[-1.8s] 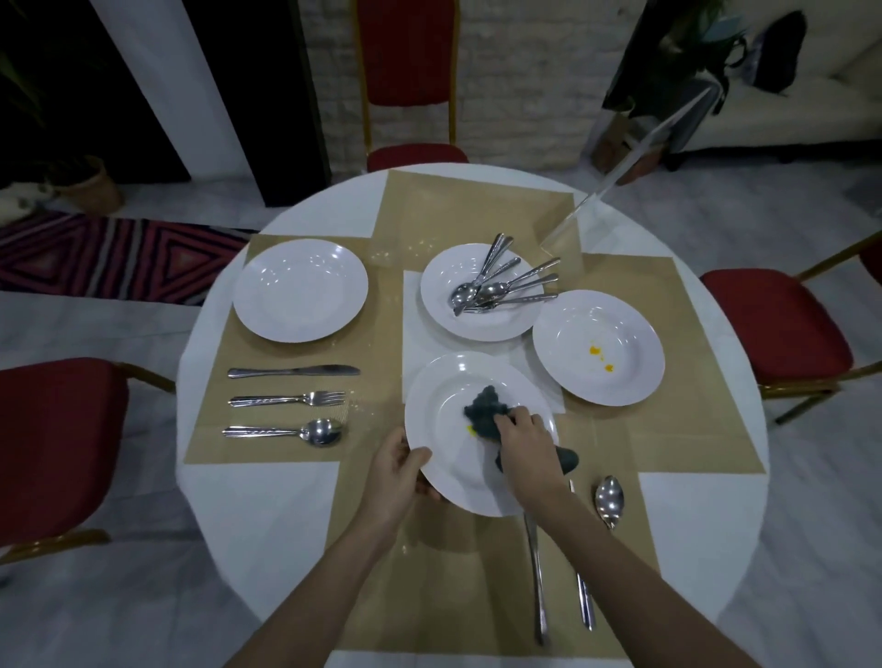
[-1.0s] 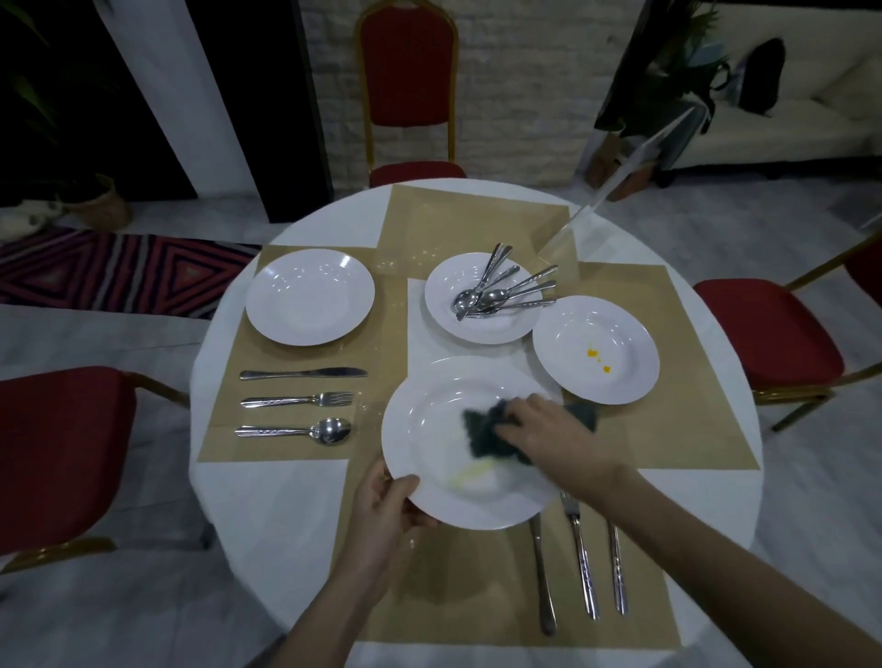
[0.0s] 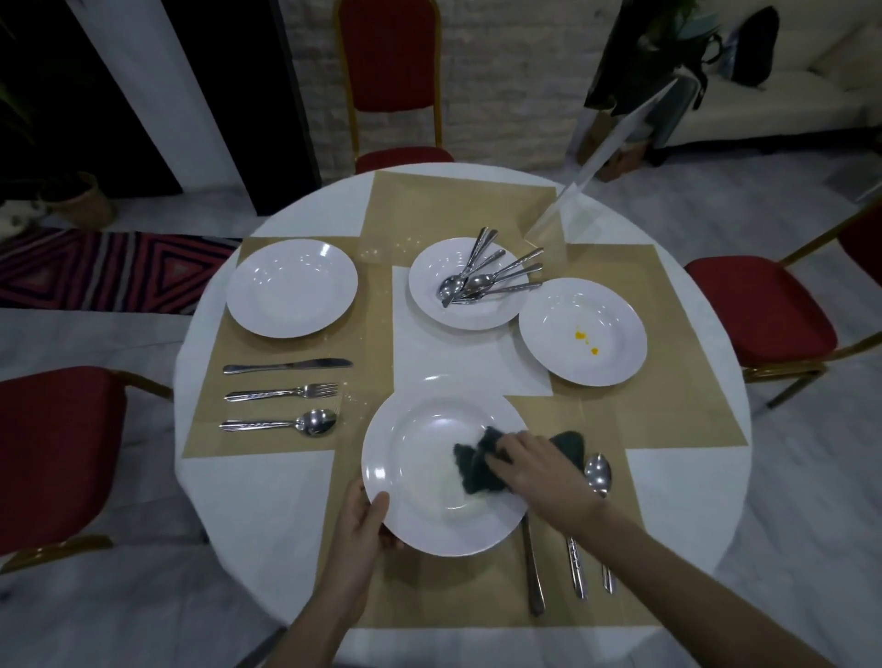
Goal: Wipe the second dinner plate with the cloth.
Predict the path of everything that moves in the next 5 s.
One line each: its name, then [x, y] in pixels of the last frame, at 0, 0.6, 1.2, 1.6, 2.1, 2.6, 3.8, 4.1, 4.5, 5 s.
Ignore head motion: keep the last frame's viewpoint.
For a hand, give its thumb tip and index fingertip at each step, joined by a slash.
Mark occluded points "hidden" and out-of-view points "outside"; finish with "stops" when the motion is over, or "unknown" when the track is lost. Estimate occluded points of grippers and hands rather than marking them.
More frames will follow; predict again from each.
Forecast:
white dinner plate: [446, 468] [436, 489] [434, 488] [434, 497] [429, 478] [455, 499] [426, 501] [433, 502] [441, 510] [441, 509]
dark green cloth: [496, 460] [483, 462] [482, 474] [478, 474] [494, 478] [422, 493] [423, 499] [470, 500] [405, 506] [475, 495]
left hand: [387, 492]/[389, 473] [377, 519]/[379, 495] [373, 506]/[373, 488] [364, 512]/[366, 494] [362, 498]/[362, 478] [385, 520]/[392, 507] [357, 519]/[352, 526] [364, 512]/[364, 517] [366, 513]/[365, 517] [372, 513]/[370, 509]
right hand: [524, 487]/[498, 464] [515, 489]/[487, 461] [508, 508]/[484, 469] [510, 505]/[481, 475] [516, 505]/[501, 487] [435, 539]/[418, 507] [433, 506]/[410, 477] [478, 507]/[452, 487] [409, 512]/[386, 484] [505, 540]/[480, 507]

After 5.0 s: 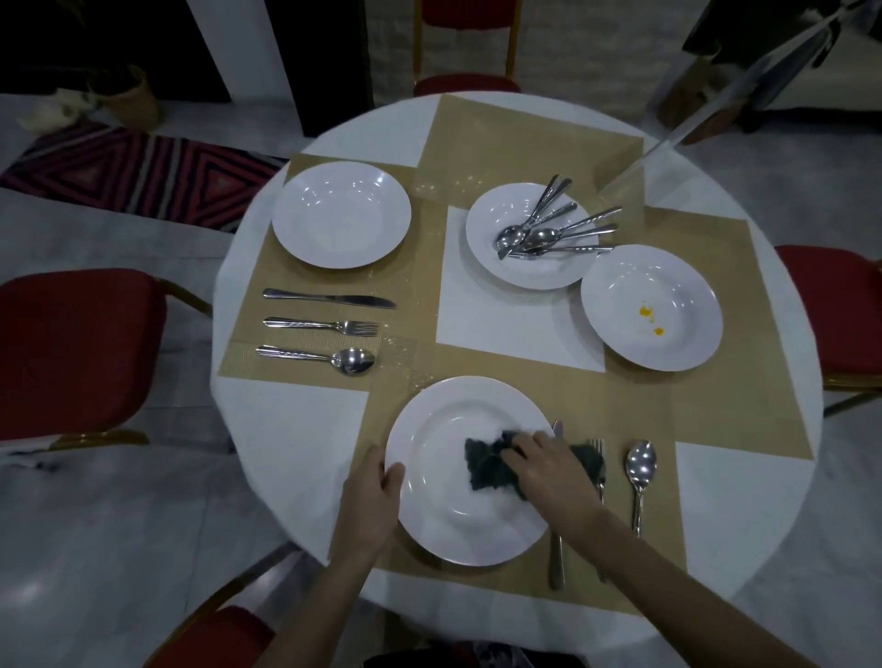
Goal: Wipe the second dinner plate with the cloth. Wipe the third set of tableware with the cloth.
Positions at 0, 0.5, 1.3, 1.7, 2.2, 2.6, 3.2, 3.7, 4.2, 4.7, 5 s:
dark green cloth: [507, 461] [435, 435] [417, 441] [501, 454] [433, 455] [509, 466] [485, 447] [564, 482] [703, 505] [816, 477] [809, 423]
left hand: [401, 461]/[400, 458] [387, 459]/[393, 462] [379, 450]/[388, 458] [393, 460]/[397, 464] [393, 468]/[395, 475] [395, 470]/[398, 479] [390, 474]/[392, 490] [420, 457]/[420, 464] [635, 478]/[643, 492] [736, 483]/[739, 487] [726, 442]/[740, 448]
right hand: [532, 511]/[511, 475] [447, 437]/[427, 416] [424, 432]/[408, 401] [525, 482]/[506, 443] [448, 487]/[436, 468] [539, 504]/[521, 476] [500, 444]/[482, 424] [565, 476]/[557, 468] [705, 477]/[699, 475] [816, 455]/[794, 443] [806, 402]/[791, 395]

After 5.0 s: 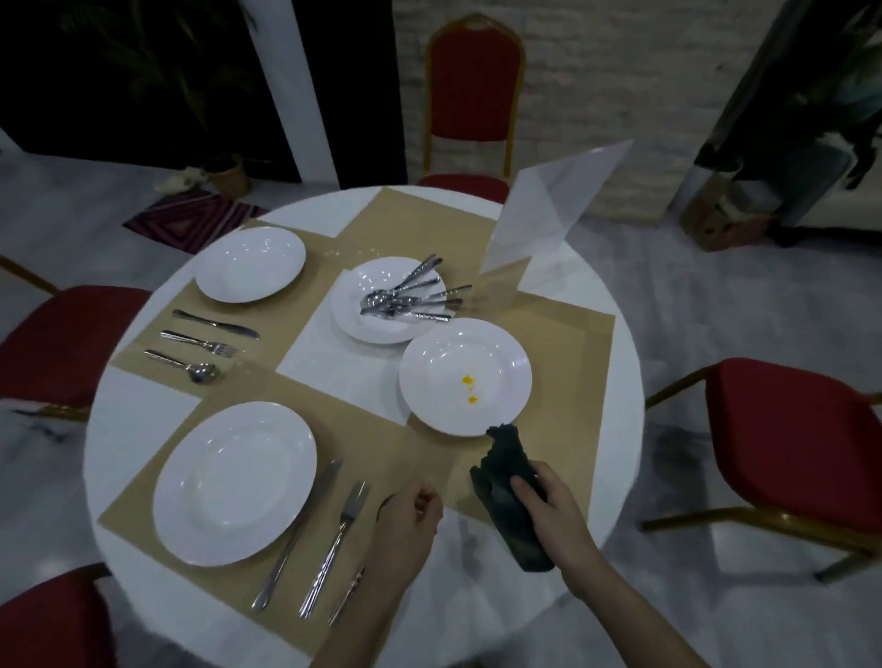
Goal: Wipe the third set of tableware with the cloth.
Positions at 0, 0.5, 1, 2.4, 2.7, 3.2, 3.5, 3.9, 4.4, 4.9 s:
dark green cloth: [510, 497] [524, 392] [544, 336] [491, 303] [492, 299] [498, 299] [506, 297] [496, 306] [502, 341] [533, 348]
silver table knife: hidden hidden hidden hidden hidden hidden [419, 273] [433, 302] [468, 308] [504, 313]
left hand: [433, 500]/[439, 507] [469, 437]/[473, 442] [524, 384]/[534, 386] [406, 276]/[403, 277] [405, 284]/[402, 280] [419, 294]/[416, 287] [407, 295]/[406, 279] [432, 288]/[436, 287] [505, 346]/[506, 331] [552, 374]/[569, 360]
right hand: [511, 476]/[503, 467] [524, 376]/[514, 373] [539, 324]/[528, 321] [488, 295]/[476, 291] [492, 287]/[479, 287] [496, 288]/[483, 288] [501, 289]/[491, 283] [490, 290]/[480, 294] [496, 320]/[484, 336] [522, 334]/[518, 345]

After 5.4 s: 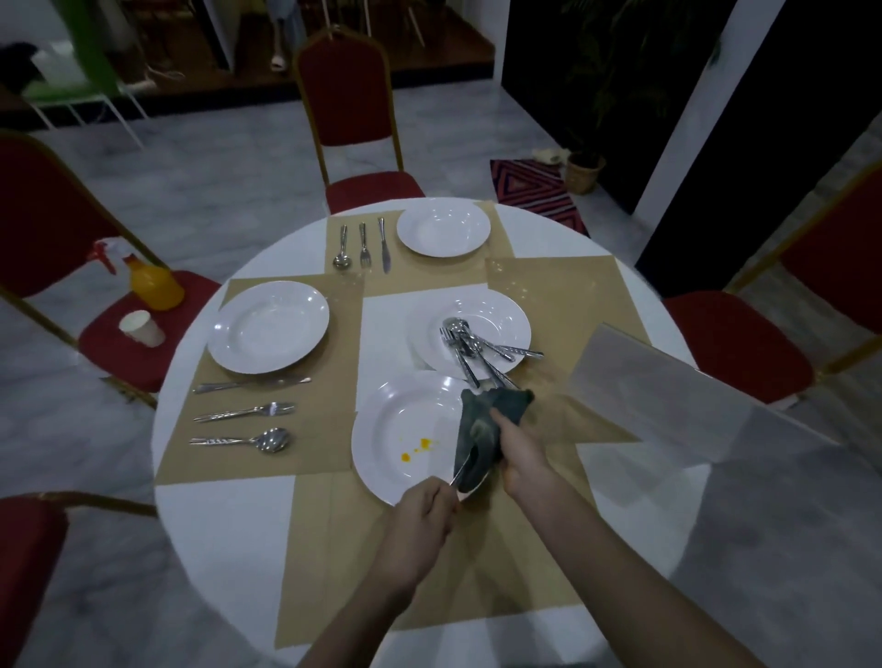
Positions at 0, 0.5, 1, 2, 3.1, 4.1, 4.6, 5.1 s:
dark green cloth: [484, 432] [492, 423] [474, 422] [476, 419] [469, 425] [490, 440] [524, 462] [604, 513]
silver table knife: [467, 461] [478, 460] [472, 457] [462, 450] hidden hidden [500, 493] [512, 522]
left hand: [447, 490]/[452, 518] [461, 480]/[469, 509] [451, 459]/[460, 483] [449, 468]/[457, 495] [448, 460]/[455, 489] [474, 480]/[480, 510] [488, 514]/[492, 544] [478, 562]/[493, 583]
right hand: [479, 407]/[483, 415] [490, 401]/[488, 411] [471, 404]/[468, 409] [473, 398]/[471, 403] [467, 403]/[465, 406] [491, 423]/[486, 425] [524, 435]/[521, 438] [610, 486]/[601, 491]

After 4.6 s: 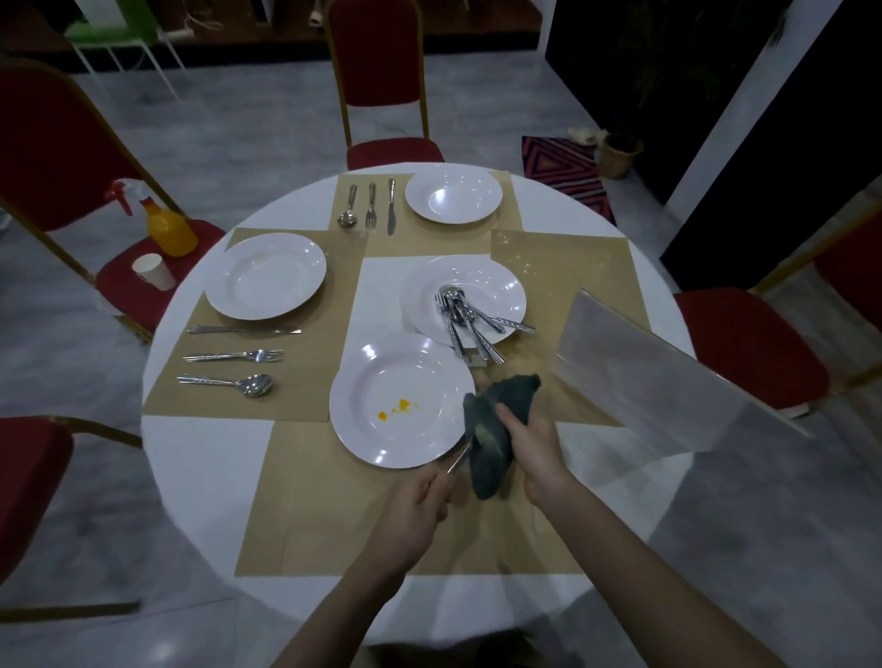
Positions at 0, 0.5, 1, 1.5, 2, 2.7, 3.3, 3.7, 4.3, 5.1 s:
dark green cloth: [495, 430] [570, 490] [553, 500] [540, 491] [538, 493] [540, 482] [494, 379] [488, 379] [485, 377] [501, 405]
silver table knife: [462, 455] [473, 487] [469, 490] [468, 495] [465, 508] [477, 494] [478, 504] stops
silver fork: hidden hidden hidden hidden hidden [450, 325] [450, 325] [452, 324] [435, 334] [479, 432]
left hand: [445, 473]/[445, 502] [434, 520]/[446, 542] [433, 523]/[434, 538] [452, 514]/[450, 518] [468, 515]/[460, 521] [482, 504]/[467, 520] [432, 357]/[426, 374] [455, 333]/[444, 334] [434, 349]/[435, 363] [467, 446]/[459, 472]
right hand: [497, 403]/[495, 407] [579, 464]/[572, 469] [561, 472]/[553, 478] [546, 464]/[541, 469] [545, 465]/[543, 469] [546, 455]/[541, 458] [499, 361]/[492, 366] [495, 365]/[489, 364] [495, 357]/[485, 358] [503, 385]/[496, 387]

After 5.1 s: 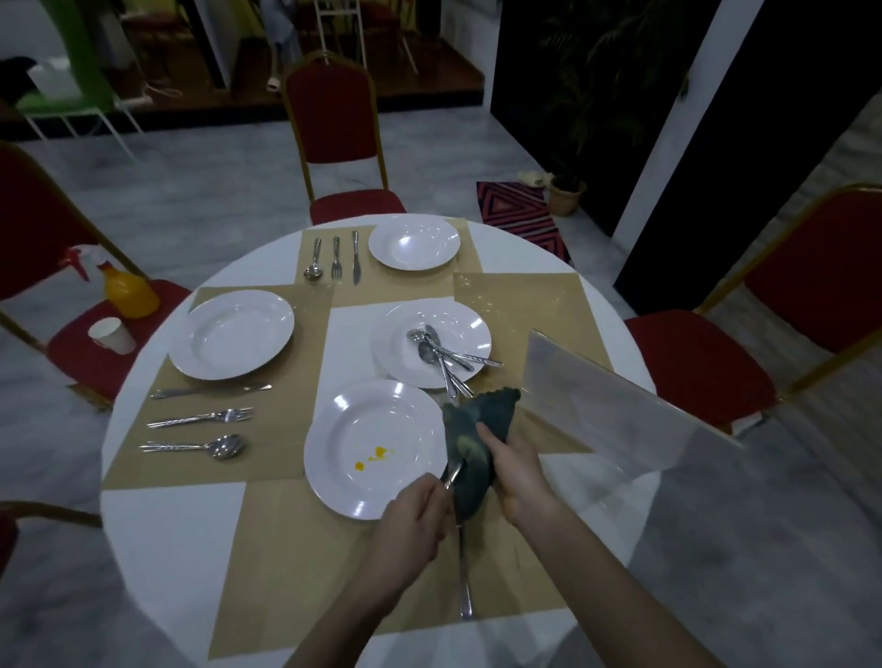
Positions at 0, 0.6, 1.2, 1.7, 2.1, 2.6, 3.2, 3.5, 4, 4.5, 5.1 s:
dark green cloth: [474, 443] [460, 426] [460, 471] [461, 456] [455, 459] [484, 457] [486, 453] [527, 458] [548, 536] [556, 544] [486, 455]
silver fork: [453, 474] [438, 470] [411, 443] [445, 454] [437, 464] [466, 472] [457, 484] [451, 512] [497, 537] [491, 530] [490, 541]
left hand: [443, 489]/[437, 516] [431, 477]/[427, 507] [404, 471]/[406, 497] [436, 475]/[433, 502] [434, 473]/[434, 501] [454, 495]/[449, 523] [440, 506]/[434, 535] [435, 530]/[438, 562] [493, 568]/[503, 585] [490, 555]/[492, 570] [425, 444]/[420, 464]
right hand: [473, 424]/[468, 427] [459, 414]/[455, 419] [464, 444]/[455, 448] [456, 432]/[452, 436] [442, 443]/[438, 448] [473, 426]/[477, 431] [471, 428]/[473, 431] [515, 437]/[521, 446] [552, 510]/[546, 510] [561, 520]/[556, 522] [493, 437]/[485, 434]

